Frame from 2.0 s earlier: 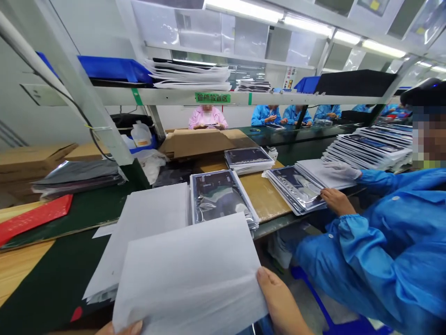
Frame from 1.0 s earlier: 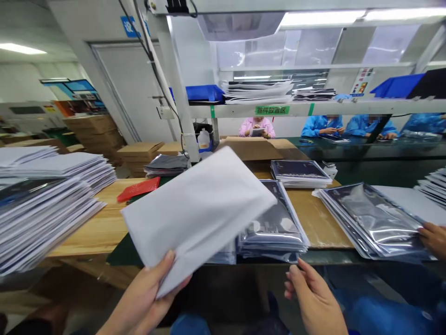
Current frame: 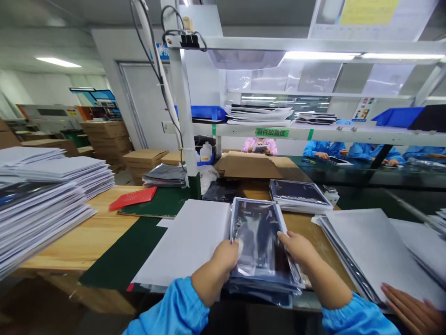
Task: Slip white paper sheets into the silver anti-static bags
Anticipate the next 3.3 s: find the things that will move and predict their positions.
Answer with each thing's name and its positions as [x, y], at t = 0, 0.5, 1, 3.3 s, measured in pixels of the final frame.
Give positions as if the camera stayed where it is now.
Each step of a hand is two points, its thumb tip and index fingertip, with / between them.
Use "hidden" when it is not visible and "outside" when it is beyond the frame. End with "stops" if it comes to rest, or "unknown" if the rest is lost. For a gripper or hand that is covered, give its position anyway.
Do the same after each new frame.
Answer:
silver anti-static bag with dark panel: [259, 239] [261, 237] [262, 227] hidden
white paper sleeve: [188, 240] [188, 240] [188, 240] [241, 229]
left hand: [239, 238]/[242, 250] [240, 236]/[238, 248] [239, 228]/[240, 237] [212, 266]/[214, 251]

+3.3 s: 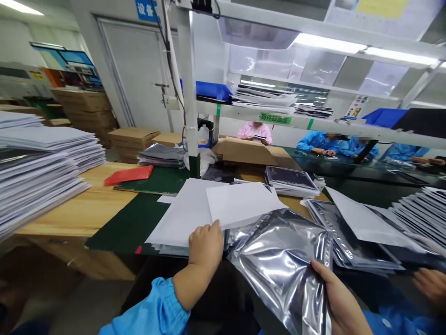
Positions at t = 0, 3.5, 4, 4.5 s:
white paper sleeve: [242, 203] [218, 280] [219, 288] [217, 242]

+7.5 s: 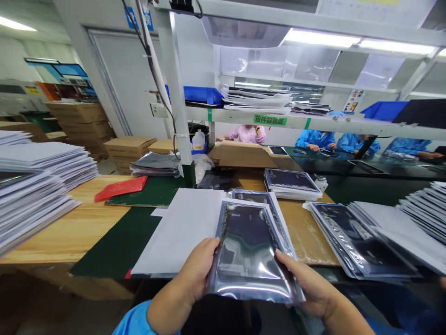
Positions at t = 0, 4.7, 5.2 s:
silver anti-static bag with dark panel: [251, 249] outside [202, 292]
left hand: [225, 241]/[227, 244] [157, 266]/[156, 249] [152, 277]/[154, 252]
right hand: [273, 253]/[268, 264] [243, 313]/[235, 323] [240, 258]/[237, 259]

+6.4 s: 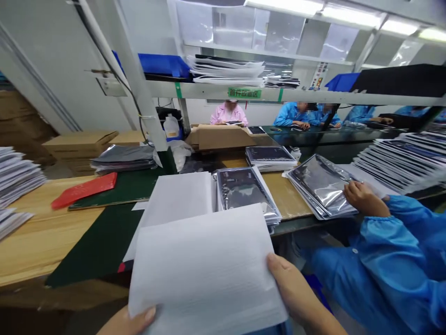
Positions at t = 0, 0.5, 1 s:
white paper sleeve: [206, 272] [205, 294] [196, 246]
right hand: [271, 253]/[254, 257] [273, 288]/[262, 303] [273, 230]/[272, 228]

